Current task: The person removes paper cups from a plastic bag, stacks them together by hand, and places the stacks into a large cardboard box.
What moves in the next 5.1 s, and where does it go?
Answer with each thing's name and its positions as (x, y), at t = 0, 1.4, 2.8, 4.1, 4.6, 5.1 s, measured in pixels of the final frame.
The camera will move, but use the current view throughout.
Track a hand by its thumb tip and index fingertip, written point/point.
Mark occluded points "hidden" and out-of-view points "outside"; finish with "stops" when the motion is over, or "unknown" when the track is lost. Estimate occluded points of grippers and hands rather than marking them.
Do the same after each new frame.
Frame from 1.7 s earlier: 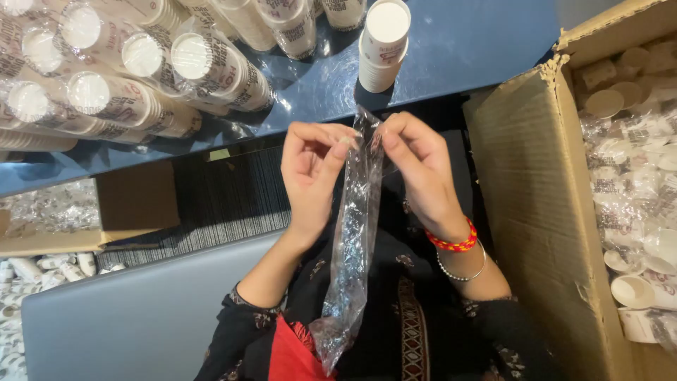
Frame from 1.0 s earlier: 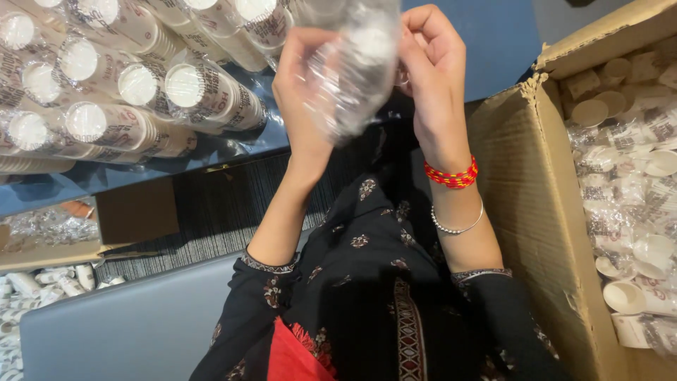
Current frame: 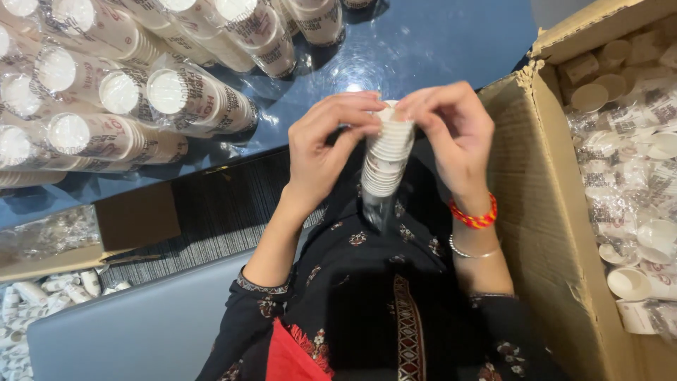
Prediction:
clear plastic sleeve: (383, 175) (431, 184) (368, 146) (231, 104) stops
stack of paper cups: (387, 153) (425, 192) (370, 146) (231, 104) stops
heap of clear plastic bags: (629, 169) (629, 169) (629, 169) (629, 169) (629, 169) outside
left hand: (368, 118)/(367, 113) (431, 211)/(430, 176) (400, 176)/(390, 129) (359, 104)/(359, 90) (361, 101)/(362, 88) (365, 131)/(369, 116)
right hand: (426, 105)/(429, 104) (427, 210)/(425, 202) (386, 180)/(398, 133) outside unknown

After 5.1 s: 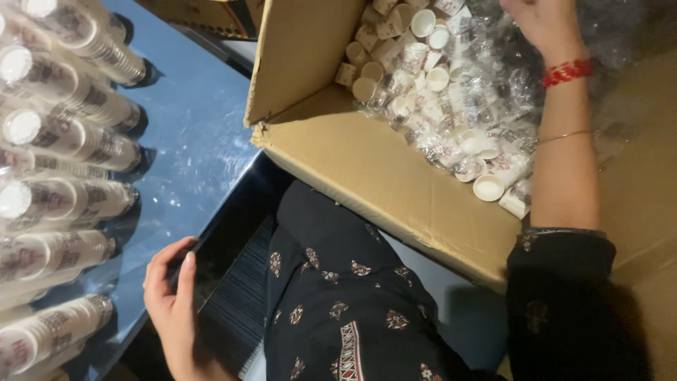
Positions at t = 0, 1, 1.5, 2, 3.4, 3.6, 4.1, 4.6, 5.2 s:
heap of clear plastic bags: (508, 74) (553, 63) hidden hidden (480, 84) (498, 60) (569, 25) (579, 32) (572, 56)
left hand: (191, 257)/(188, 243) (209, 269)/(201, 242) (250, 240)/(229, 218) (244, 233)/(218, 211) (239, 230)/(205, 208) stops
right hand: (523, 8)/(531, 5) (521, 66)/(514, 69) unknown

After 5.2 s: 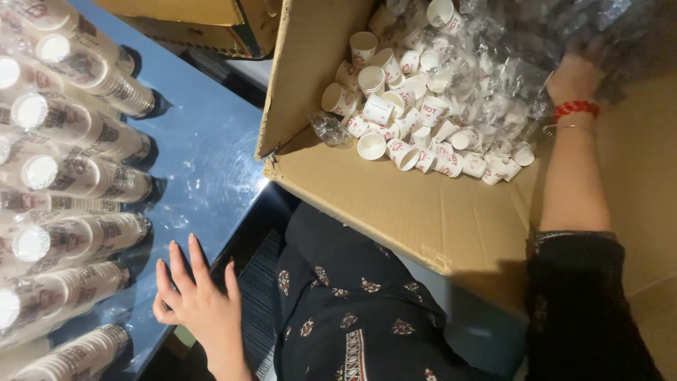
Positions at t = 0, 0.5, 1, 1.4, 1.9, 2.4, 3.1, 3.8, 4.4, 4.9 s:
heap of clear plastic bags: (550, 58) (533, 79) stops
stack of paper cups: hidden hidden (377, 102) (311, 232) (320, 230) (322, 233) (328, 228) (326, 225) (321, 226) (330, 225)
left hand: (228, 261)/(188, 240) (259, 258)/(238, 234) (334, 271)/(336, 256) (338, 240)/(305, 201) (343, 237)/(318, 204) (349, 237)/(303, 192) (350, 238)/(323, 203) (354, 238)/(325, 197) stops
right hand: (568, 61)/(576, 51) (380, 120)/(364, 75) (380, 132)/(382, 110) (335, 251)/(321, 222) (372, 123)/(375, 118) (347, 229)/(340, 218) (341, 157)/(339, 156) (354, 232)/(347, 227) (338, 237)/(337, 227) (357, 137)/(353, 130)

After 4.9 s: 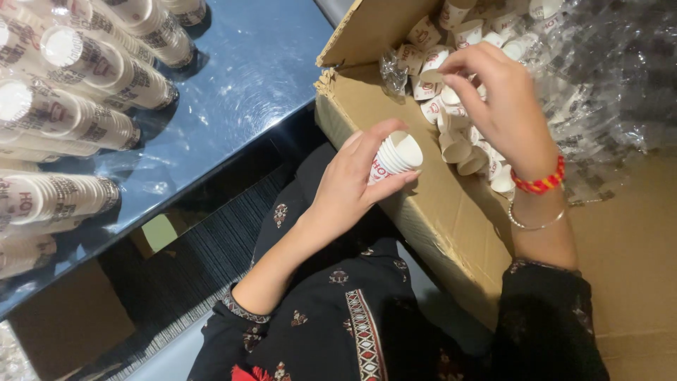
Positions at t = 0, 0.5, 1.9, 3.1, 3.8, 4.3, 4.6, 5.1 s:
stack of paper cups: (395, 159) (396, 158) (400, 155) (405, 155) stops
white paper cup: hidden hidden hidden (439, 108) (438, 114) (471, 98) (458, 109) (443, 134)
left hand: (412, 177)/(400, 127) (414, 178)/(401, 126) (419, 178)/(410, 120) (420, 183)/(411, 119) (421, 181)/(413, 113) (421, 183)/(411, 118) (421, 183)/(409, 121) (423, 184)/(415, 111)
right hand: (454, 75)/(450, 67) (448, 113)/(450, 101) (444, 101)/(449, 91) (474, 101)/(468, 100) (455, 112)/(446, 79) (460, 125)/(462, 79) (460, 144)/(449, 114) (441, 171)/(420, 133)

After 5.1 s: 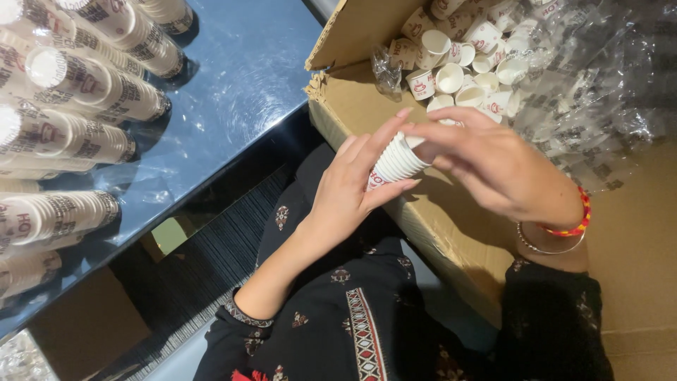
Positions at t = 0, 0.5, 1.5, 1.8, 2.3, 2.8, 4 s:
stack of paper cups: (398, 162) (398, 157) (403, 157) stops
right hand: (434, 173)/(408, 136) (444, 89)/(436, 80) (454, 157)/(471, 129) (454, 125)/(435, 119) (426, 116)/(429, 73) (473, 147)/(449, 139) (502, 57)/(493, 82)

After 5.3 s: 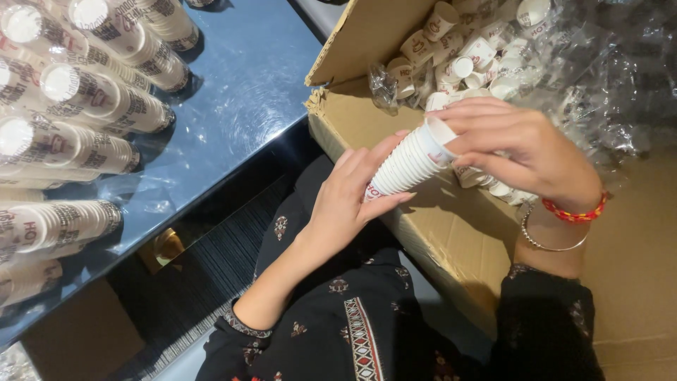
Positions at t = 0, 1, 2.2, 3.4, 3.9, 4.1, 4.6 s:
stack of paper cups: (407, 163) (406, 166) (412, 161) (405, 163) (420, 159) (409, 172) (304, 203)
left hand: (410, 200)/(400, 133) (408, 202)/(399, 136) (405, 201)/(394, 134) (402, 201)/(390, 135) (407, 202)/(396, 136) (400, 211)/(363, 134) (273, 219)/(287, 164)
right hand: (461, 151)/(441, 143) (496, 73)/(490, 54) (509, 57)/(512, 35) (478, 144)/(476, 126) (494, 145)/(457, 93) (460, 183)/(441, 136) (358, 251)/(358, 207)

